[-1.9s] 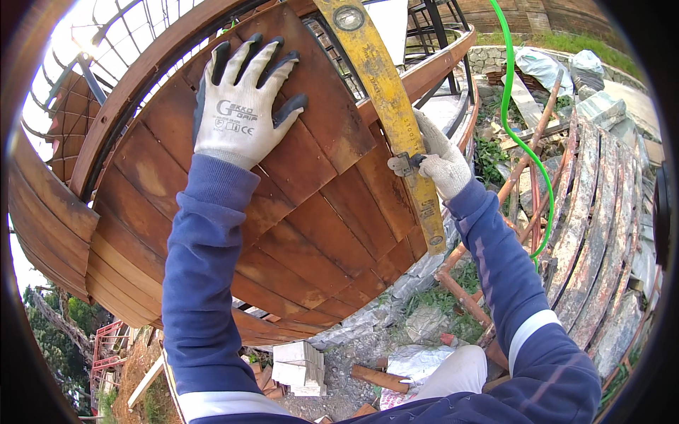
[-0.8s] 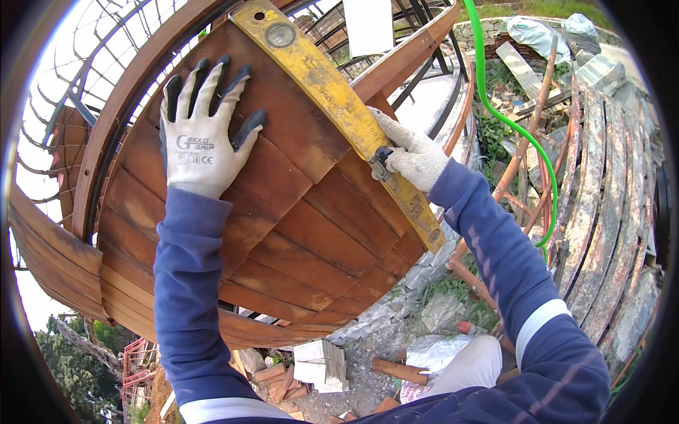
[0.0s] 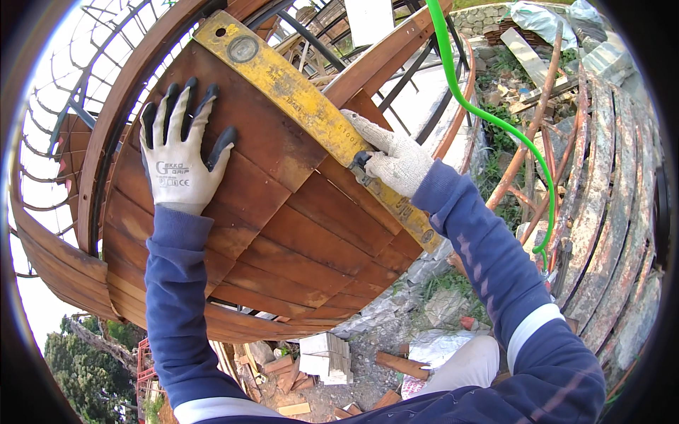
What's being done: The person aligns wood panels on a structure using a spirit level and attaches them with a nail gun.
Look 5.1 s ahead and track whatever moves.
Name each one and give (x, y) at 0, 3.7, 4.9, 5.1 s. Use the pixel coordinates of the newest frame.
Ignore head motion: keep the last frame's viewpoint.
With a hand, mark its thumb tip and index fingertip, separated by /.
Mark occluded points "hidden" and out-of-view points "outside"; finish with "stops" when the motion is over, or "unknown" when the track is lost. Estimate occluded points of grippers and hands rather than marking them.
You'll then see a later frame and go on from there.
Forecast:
yellow spirit level: (324, 125) (584, 313) stops
brown wood panel: hidden (551, 327) (280, 56) (277, 53)
right hand: (375, 159)/(348, 119) (551, 374)/(576, 342) (310, 125)/(318, 65) (304, 119)/(312, 58)

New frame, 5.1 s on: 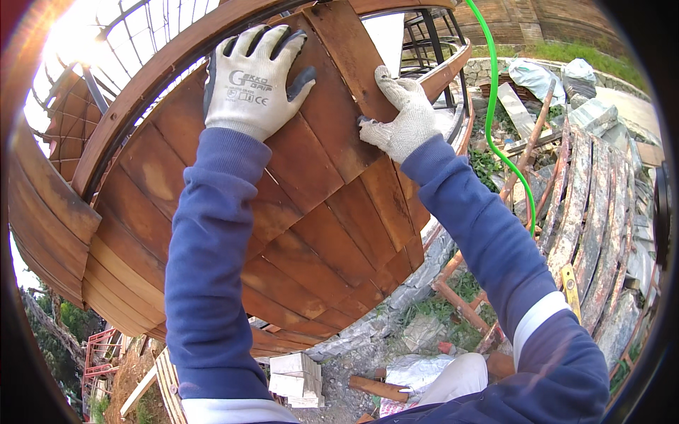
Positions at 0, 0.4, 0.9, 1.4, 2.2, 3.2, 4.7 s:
yellow spirit level: (571, 291) (571, 291) (571, 291) (571, 291) (571, 291) (575, 300) (420, 116)
brown wood panel: (355, 60) (358, 71) (366, 83) (355, 77) (353, 82) (375, 115) (364, 86)
left hand: (302, 74)/(298, 32) (314, 89)/(330, 56) (316, 86)/(328, 56) (305, 96)/(329, 59) (299, 92)/(323, 56) (307, 96)/(320, 58) (310, 95)/(328, 62)
right hand: (362, 123)/(381, 75) (370, 131)/(382, 78) (400, 137)/(409, 107) (393, 143)/(396, 121) (399, 203)/(407, 170) (578, 348)/(589, 324) (435, 158)/(416, 113)

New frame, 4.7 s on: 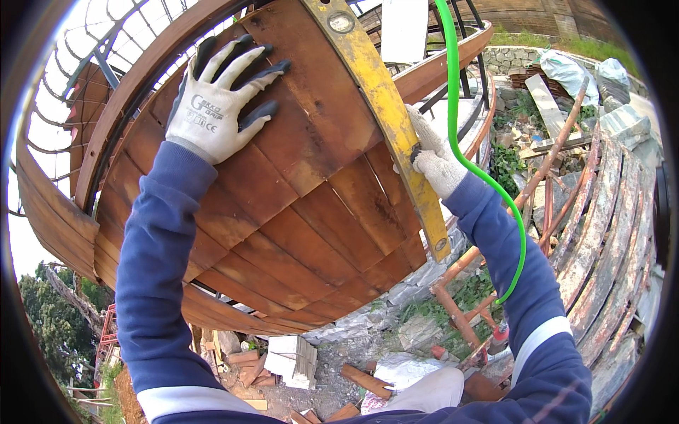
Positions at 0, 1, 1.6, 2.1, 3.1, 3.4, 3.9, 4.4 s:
right hand: (421, 165)/(404, 110) (391, 159)/(405, 107) (393, 158)/(408, 101) (393, 159)/(408, 101) (420, 144)/(405, 104) (412, 137)/(405, 99) (409, 143)/(405, 114) (413, 147)/(402, 104)

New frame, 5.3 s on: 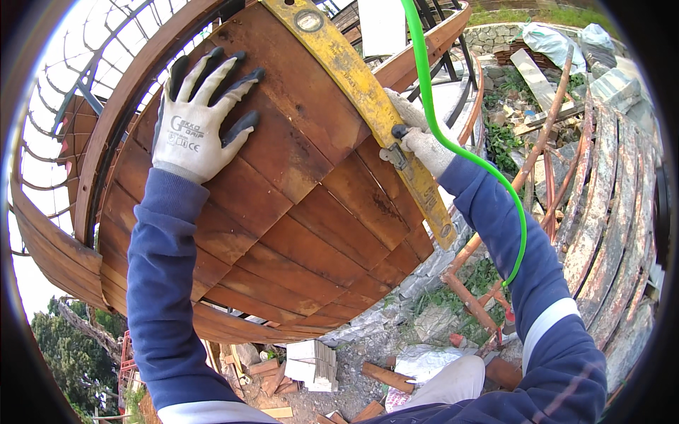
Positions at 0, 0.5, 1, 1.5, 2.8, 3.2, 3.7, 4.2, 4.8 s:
yellow spirit level: (378, 111) (378, 111) (379, 111) (379, 110) (378, 111) (378, 110) (378, 110) (379, 110) (449, 103)
right hand: (405, 137)/(386, 97) (403, 137)/(386, 97) (401, 134)/(388, 96) (400, 136)/(385, 92) (407, 137)/(386, 97) (404, 131)/(387, 96) (403, 137)/(387, 98) (403, 138)/(387, 97) (473, 123)/(459, 82)

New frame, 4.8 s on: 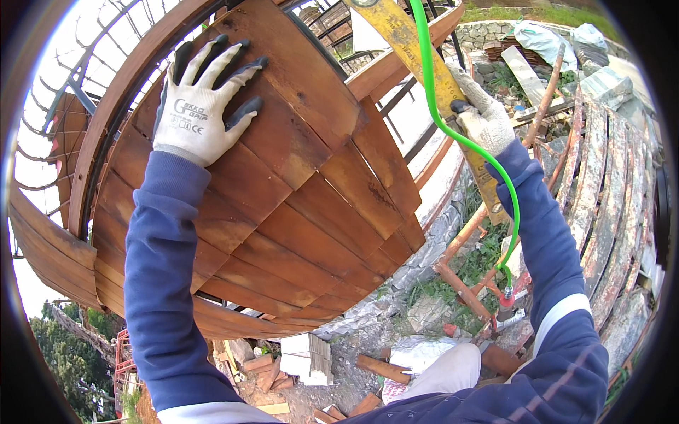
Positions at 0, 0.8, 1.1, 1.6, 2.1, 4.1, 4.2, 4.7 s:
yellow spirit level: (443, 93) (604, 305) (591, 351) stops
brown wood panel: (302, 72) (317, 86) (216, 127) (157, 158) (181, 170) (178, 174) (179, 173) (175, 161)
pneumatic nail gun with green hose: (509, 313) (509, 313) (509, 313) (513, 282) (510, 248) outside (302, 0) (423, 29)
left hand: (241, 105)/(254, 63) (220, 95)/(234, 57) (254, 96)/(257, 61) (263, 92)/(265, 55) stops
right hand: (465, 114)/(452, 74) (593, 345)/(602, 338) (556, 321)/(567, 300) (493, 307)/(496, 301) (522, 270)/(524, 258) (318, 16)/outside (308, 13)/outside (418, 86)/(438, 40)

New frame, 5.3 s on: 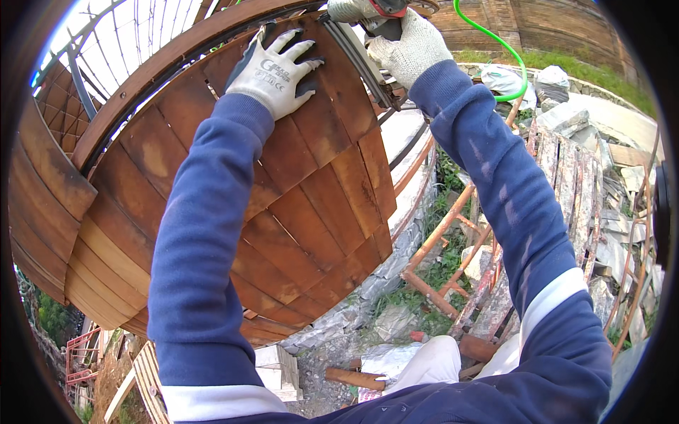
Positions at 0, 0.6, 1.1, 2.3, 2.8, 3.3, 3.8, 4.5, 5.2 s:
brown wood panel: (344, 80) (350, 80) (363, 94) (410, 151) (493, 249) (518, 335) (518, 335) hidden hidden
pneumatic nail gun with green hose: (364, 26) (488, 169) (500, 314) (495, 347) (498, 345) (516, 330) (512, 324) (512, 348) (524, 355)
right hand: (368, 37)/(376, 13) (488, 200)/(499, 170) (509, 328)/(516, 303) (497, 356)/(497, 345) (489, 352)/(489, 353) (492, 345)/(495, 336) (491, 362)/(492, 354) (505, 364)/(509, 351) (508, 366)/(518, 351)

